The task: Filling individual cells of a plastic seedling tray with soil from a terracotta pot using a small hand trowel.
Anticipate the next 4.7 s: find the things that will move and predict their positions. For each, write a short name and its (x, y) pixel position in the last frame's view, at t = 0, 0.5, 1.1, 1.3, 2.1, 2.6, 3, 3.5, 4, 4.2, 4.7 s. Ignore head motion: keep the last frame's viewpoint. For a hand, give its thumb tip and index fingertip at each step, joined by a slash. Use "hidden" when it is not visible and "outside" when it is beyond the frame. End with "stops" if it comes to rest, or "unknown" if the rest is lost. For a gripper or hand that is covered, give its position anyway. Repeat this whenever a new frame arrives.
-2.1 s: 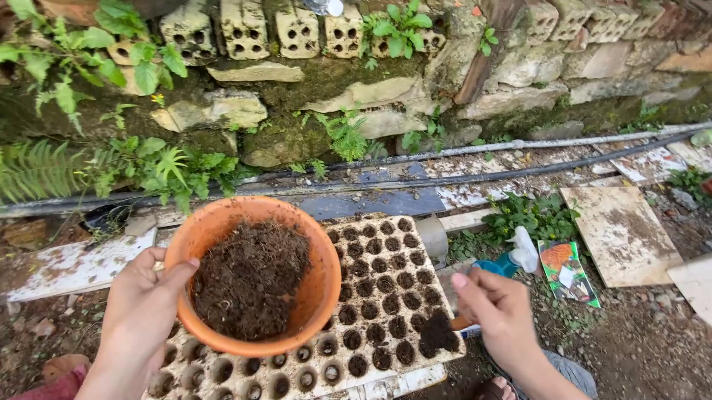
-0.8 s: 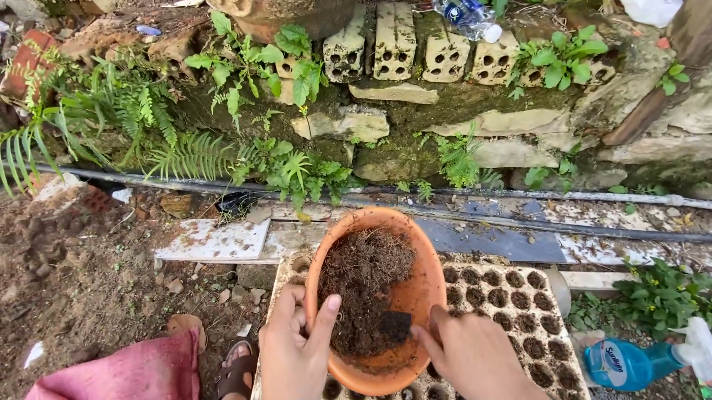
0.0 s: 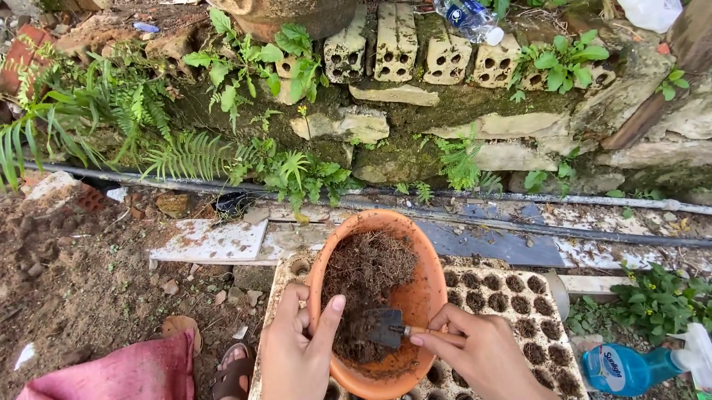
terracotta pot of soil: (377, 303) (387, 303) (388, 305) (383, 301) (343, 290) (323, 286) (335, 289) (354, 299) (351, 296) stops
small wooden-handled trowel: (405, 331) (405, 322) (402, 336) (393, 338) (497, 291) (470, 288) (466, 290) (421, 302) (368, 315) (373, 324) (369, 329)
left hand: (335, 301)/(321, 305) (354, 299)/(342, 302) (355, 300)/(342, 301) (350, 297)/(336, 299) (287, 281)/(286, 295) (268, 287)/(263, 302) (286, 288)/(281, 301) (319, 304)/(310, 313) (309, 303)/(302, 314) (308, 303)/(301, 315) (289, 288)/(305, 310)
right hand: (421, 340)/(440, 342) (417, 334)/(435, 334) (414, 345)/(444, 346) (406, 345)/(431, 352) (516, 294)/(517, 307) (490, 305)/(492, 288) (485, 303)/(483, 295) (437, 306)/(439, 304) (384, 321)/(384, 321) (396, 329)/(390, 327) (393, 336)/(391, 336)

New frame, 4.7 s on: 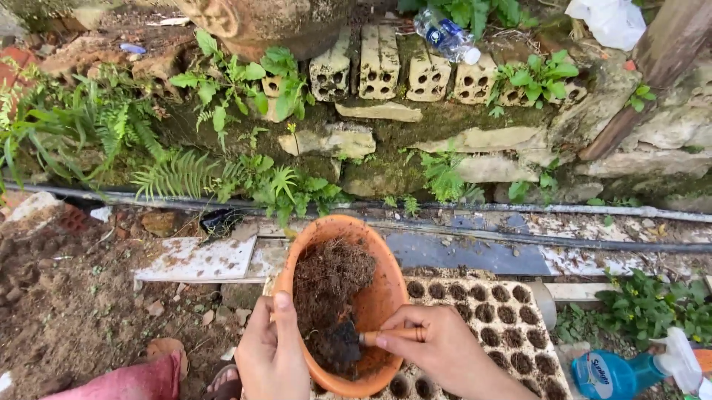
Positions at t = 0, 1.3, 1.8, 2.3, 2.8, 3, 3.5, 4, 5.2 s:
terracotta pot of soil: (342, 304) (314, 299) (318, 302) (320, 300) (326, 303) (323, 301) (321, 304) (337, 303) (340, 305)
small wooden-handled trowel: (362, 339) (462, 301) (457, 302) (453, 304) (451, 310) (456, 306) (464, 302) (422, 307) (365, 340)
left hand: (282, 300)/(298, 321) (218, 301)/(256, 315) (228, 300)/(262, 321) (230, 298)/(265, 313) (236, 298)/(266, 309) (261, 298)/(264, 329) (275, 304)/(264, 326) (294, 304)/(287, 325) (294, 314)/(290, 334)
right hand: (385, 345)/(383, 345) (483, 313)/(482, 307) (477, 318)/(462, 303) (476, 316)/(458, 302) (471, 322)/(461, 312) (474, 321)/(466, 309) (481, 320)/(481, 304) (447, 321)/(441, 304) (390, 342)/(378, 340)

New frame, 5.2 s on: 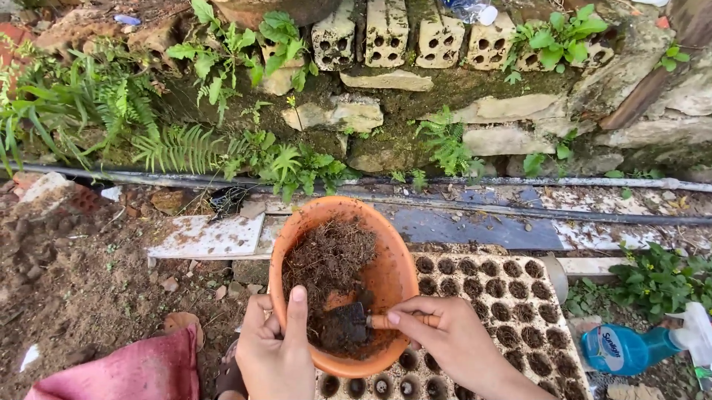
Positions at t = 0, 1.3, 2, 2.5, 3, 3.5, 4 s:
small wooden-handled trowel: (369, 321) (369, 323) (368, 326) (367, 318) (395, 304) (509, 293) (471, 309)
left hand: (296, 295)/(293, 315) (305, 288)/(304, 304) (306, 290)/(305, 305) (305, 288)/(304, 305) (302, 289)/(300, 308) (286, 289)/(282, 306) (286, 288)/(283, 308)
right hand: (395, 324)/(383, 321) (396, 320)/(385, 321) (395, 322)/(382, 325) (398, 321)/(385, 323) (431, 296)/(420, 306) (542, 285)/(534, 300) (494, 303)/(491, 303)

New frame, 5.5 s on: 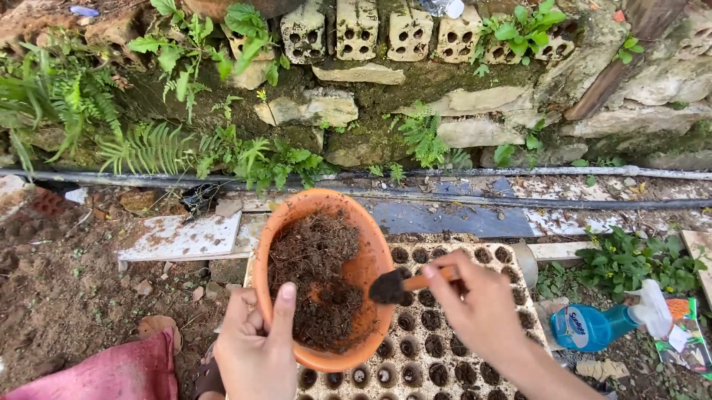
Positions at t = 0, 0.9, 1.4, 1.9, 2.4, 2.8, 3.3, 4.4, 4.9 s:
terracotta pot of soil: (325, 280) (312, 277) (307, 277) (308, 276) (308, 276) (309, 277) (314, 279) (322, 282) (323, 283)
small wooden-handled trowel: (405, 284) (434, 272) (446, 306) (437, 311) (445, 296) (429, 311) (429, 310) (344, 293) (361, 280)
left hand: (286, 291)/(281, 310) (265, 287)/(260, 310) (256, 285)/(254, 308) (257, 286)/(251, 308) (259, 285)/(253, 311) (262, 284)/(257, 310) (269, 287)/(264, 313) (280, 289)/(274, 309) (284, 289)/(277, 312)
right hand: (432, 270)/(427, 273) (484, 252)/(473, 248) (466, 280)/(464, 290) (458, 290)/(456, 295) (468, 276)/(468, 281) (444, 298)/(444, 301) (437, 302)/(442, 303) (403, 308)/(373, 296) (407, 284)/(387, 270)

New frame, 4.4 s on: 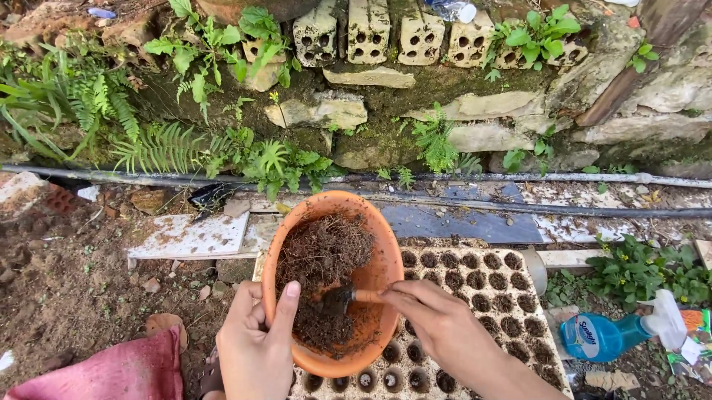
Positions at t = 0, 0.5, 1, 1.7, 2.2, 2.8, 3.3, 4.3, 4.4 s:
terracotta pot of soil: (333, 283) (334, 285) (335, 284) (316, 277) stops
small wooden-handled trowel: (354, 296) (372, 283) (364, 303) (479, 309) (461, 332) (451, 337) (450, 326) (437, 336) (435, 339)
left hand: (291, 290)/(285, 310) (296, 290)/(288, 313) (304, 291)/(293, 309) (267, 290)/(259, 313) (262, 286)/(254, 308) (263, 286)/(256, 308) stops
right hand: (413, 311)/(383, 299) (417, 288)/(397, 273) (409, 300)/(395, 303) (526, 293)/(509, 301) (488, 314)/(484, 320) (465, 325)/(464, 332) (467, 312)/(471, 314) (443, 321)/(458, 327) (438, 329)/(453, 328)

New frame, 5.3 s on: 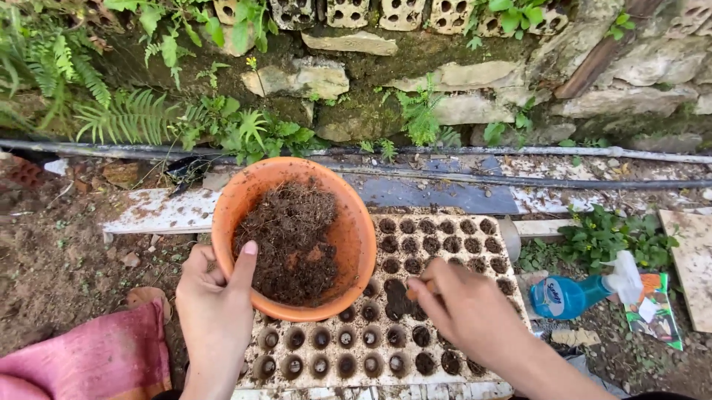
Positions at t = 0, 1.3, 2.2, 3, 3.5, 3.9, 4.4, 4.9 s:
terracotta pot of soil: (294, 239) (304, 240) (313, 249) (314, 250) (314, 249) (304, 246) (291, 243) (293, 241)
small wooden-handled trowel: (408, 296) (410, 295) (357, 255) (348, 265) (351, 267) (395, 272) (445, 325) (428, 326)
left hand: (246, 250)/(240, 267) (263, 254)/(255, 279) (278, 260)/(272, 279) (272, 254)/(268, 274) (273, 252)/(269, 270) (253, 253)/(250, 271) (238, 254)/(235, 272) (241, 250)/(236, 269)
right hand: (416, 284)/(431, 290) (414, 287)/(432, 286) (374, 269)/(369, 256) (366, 269)/(360, 269) (373, 270)/(364, 274) (423, 271)/(412, 270) (463, 315)/(460, 324) (451, 322)/(444, 318)

